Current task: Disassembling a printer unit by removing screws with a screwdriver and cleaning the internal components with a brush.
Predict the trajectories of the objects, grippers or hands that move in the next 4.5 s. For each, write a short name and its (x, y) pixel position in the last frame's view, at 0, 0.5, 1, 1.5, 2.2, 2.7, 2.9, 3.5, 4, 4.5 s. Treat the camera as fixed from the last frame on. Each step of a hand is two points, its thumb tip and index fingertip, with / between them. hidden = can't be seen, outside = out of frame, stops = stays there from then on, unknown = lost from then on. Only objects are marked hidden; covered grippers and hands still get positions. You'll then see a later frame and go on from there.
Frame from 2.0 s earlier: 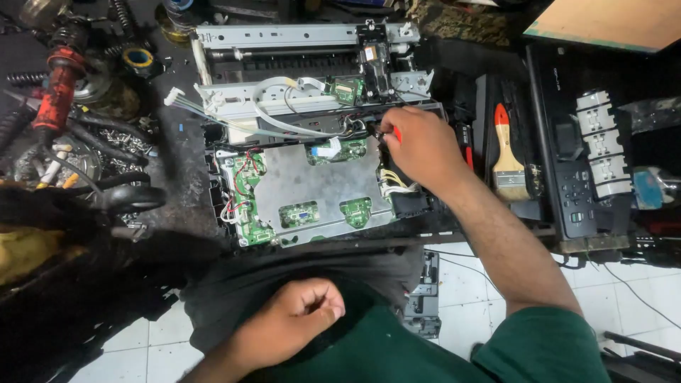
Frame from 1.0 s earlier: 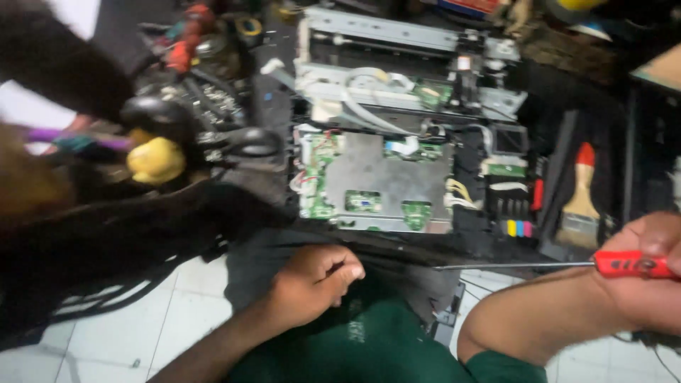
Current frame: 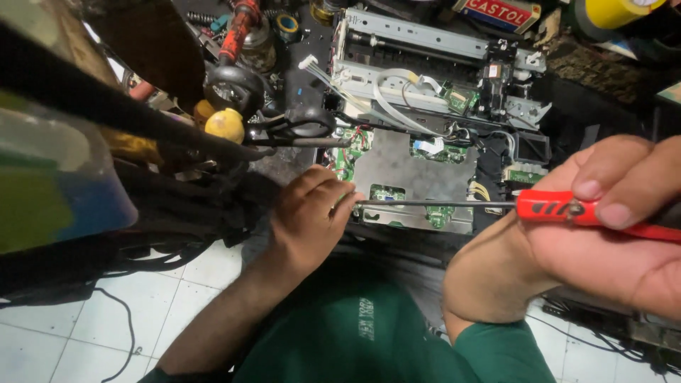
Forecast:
red-handled screwdriver: (534, 205) (514, 182) (507, 190) (495, 198) (457, 212) (426, 196) (447, 194) (489, 211) (518, 197) (535, 190)
left hand: (361, 196)/(350, 190) (359, 201)/(352, 190) (356, 199)/(353, 186) (357, 199)/(354, 189) (362, 202)/(355, 197) (347, 209)/(345, 193) (352, 200)/(350, 191) (371, 201)/(357, 193) (388, 187)/(382, 179) (375, 179)/(388, 157)
right hand: outside/(669, 210) outside/(648, 173) outside/(632, 191) outside/(607, 212) (596, 227)/(617, 207) (559, 144)/(548, 125) (601, 148)/(592, 120) (678, 218)/(641, 192) outside outside

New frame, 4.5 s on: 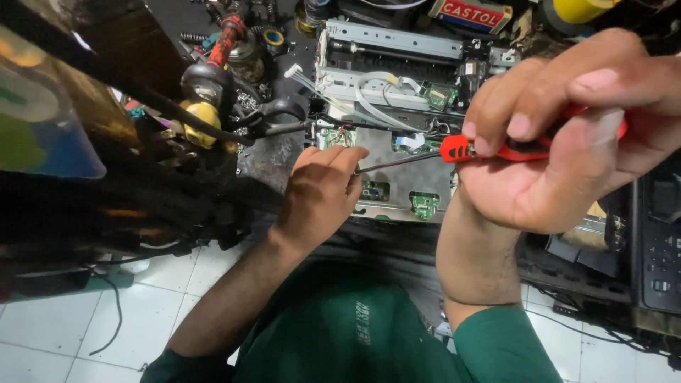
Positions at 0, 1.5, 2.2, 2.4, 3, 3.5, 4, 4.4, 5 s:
red-handled screwdriver: (456, 149) (428, 144) (399, 159) (371, 154) (345, 160) (324, 168) (355, 156) (353, 156) (354, 165)
left hand: (356, 175)/(366, 152) (365, 178)/(371, 156) (357, 190)/(359, 176) (349, 190)/(351, 179) (343, 192)/(344, 184) (351, 198)/(344, 176) (355, 180)/(371, 146) (355, 183)/(375, 152) (387, 206)/(375, 135)
right hand: (606, 110)/(589, 89) (551, 81)/(525, 67) (518, 91)/(496, 68) (448, 83)/(433, 68) (392, 92)/(385, 81) (344, 160)/(317, 103) (367, 147)/(335, 96) (383, 165)/(357, 114) (384, 159)/(377, 108)

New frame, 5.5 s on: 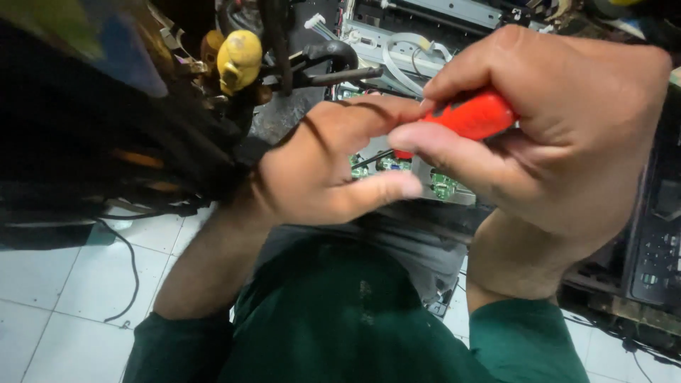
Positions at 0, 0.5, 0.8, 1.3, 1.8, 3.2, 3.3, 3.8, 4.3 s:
red-handled screwdriver: (431, 128) (412, 119) (411, 139) (428, 130) outside outside outside outside outside
left hand: (417, 191)/(421, 123) (412, 151)/(428, 124) (411, 166)/(405, 168) (415, 158)/(426, 144) (470, 151)/(486, 143) (474, 107)/(487, 102) (479, 100)/(484, 98) (475, 105)/(482, 95) (486, 125)/(487, 117)
right hand: (389, 126)/(428, 104) (393, 100)/(451, 78) (415, 164)/(404, 114) (423, 129)/(443, 114) outside outside outside outside outside

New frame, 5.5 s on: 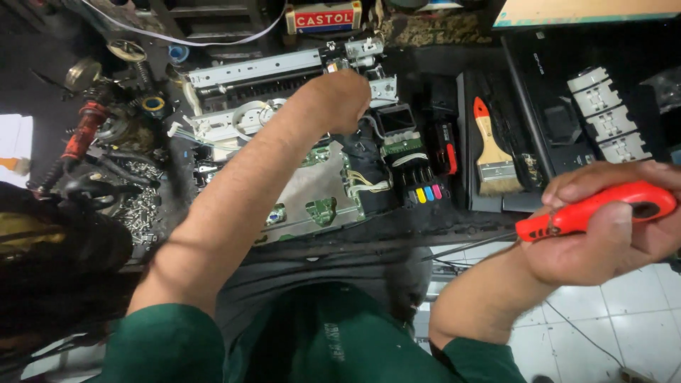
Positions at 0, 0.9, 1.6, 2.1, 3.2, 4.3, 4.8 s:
red-handled screwdriver: (535, 228) (516, 227) (468, 198) (351, 139) (322, 149) (231, 147) (171, 145)
left hand: (345, 119)/(345, 126) (346, 113)/(358, 114) (200, 180)/(202, 185) (228, 178)/(228, 185) (265, 190)/(239, 196) (269, 184)/(242, 196) (258, 179)/(249, 181)
right hand: (614, 204)/(639, 172) (590, 202)/(618, 170) (552, 178)/(518, 166) (429, 115)/(396, 88) (379, 121)/(372, 103) (284, 83)/(272, 31) (181, 79)/(178, 28)

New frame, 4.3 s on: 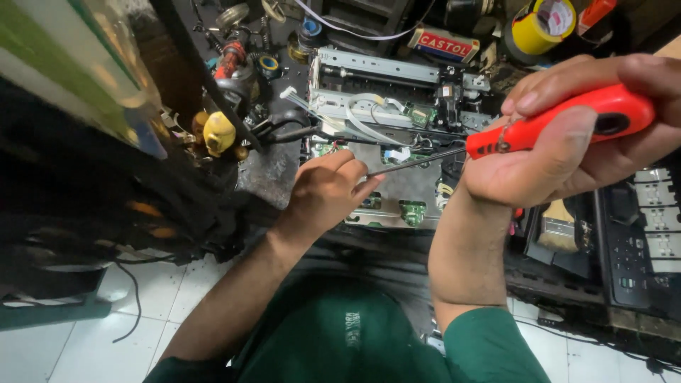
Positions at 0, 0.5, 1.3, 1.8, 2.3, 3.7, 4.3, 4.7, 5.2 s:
red-handled screwdriver: (484, 144) (460, 127) (421, 92) (436, 109) (432, 112) (411, 114) (402, 87) (387, 81) (375, 79)
left hand: (382, 178)/(358, 181) (368, 170)/(359, 169) (354, 159)/(348, 135) (359, 161)/(350, 158) (357, 158)/(349, 158) (355, 154)/(353, 153) (354, 158)/(347, 143) (351, 141)/(350, 128) (351, 134)/(340, 150)
right hand: (593, 113)/(632, 76) (534, 84)/(561, 49) (465, 34)/(491, 5) (504, 64)/(530, 38) (490, 68)/(522, 33) (447, 72)/(478, 42) (433, 24)/(443, 7) (404, 21)/outside (385, 19)/outside

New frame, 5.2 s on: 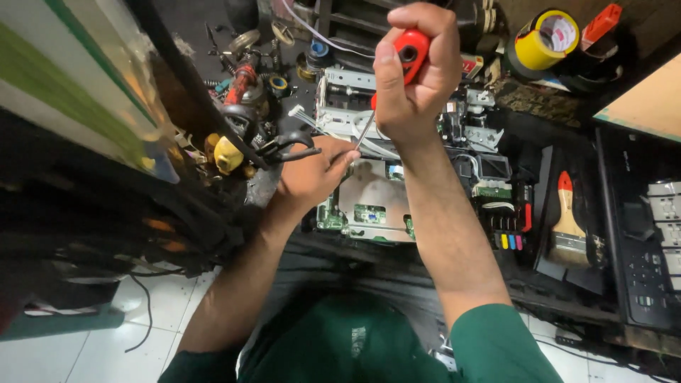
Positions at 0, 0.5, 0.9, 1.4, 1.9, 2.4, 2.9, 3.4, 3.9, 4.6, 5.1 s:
left hand: (357, 150)/(346, 165) (353, 150)/(339, 168) (358, 141)/(360, 124) (380, 114)/(375, 99) (385, 127)/(377, 121) (391, 123)/(377, 105) (389, 113)/(383, 100) (398, 115)/(388, 97) (394, 106)/(386, 100) (390, 109)/(385, 103) (336, 102)/(352, 96)
right hand: (385, 45)/(392, 27) (373, 44)/(379, 25) (360, 49)/(371, 28) (377, 59)/(368, 44) (340, 59)/(409, 75) (361, 51)/(380, 41) (367, 58)/(408, 62) (366, 47)/(426, 57) (374, 62)/(417, 60) (376, 68)/(430, 78) (371, 82)/(417, 78)

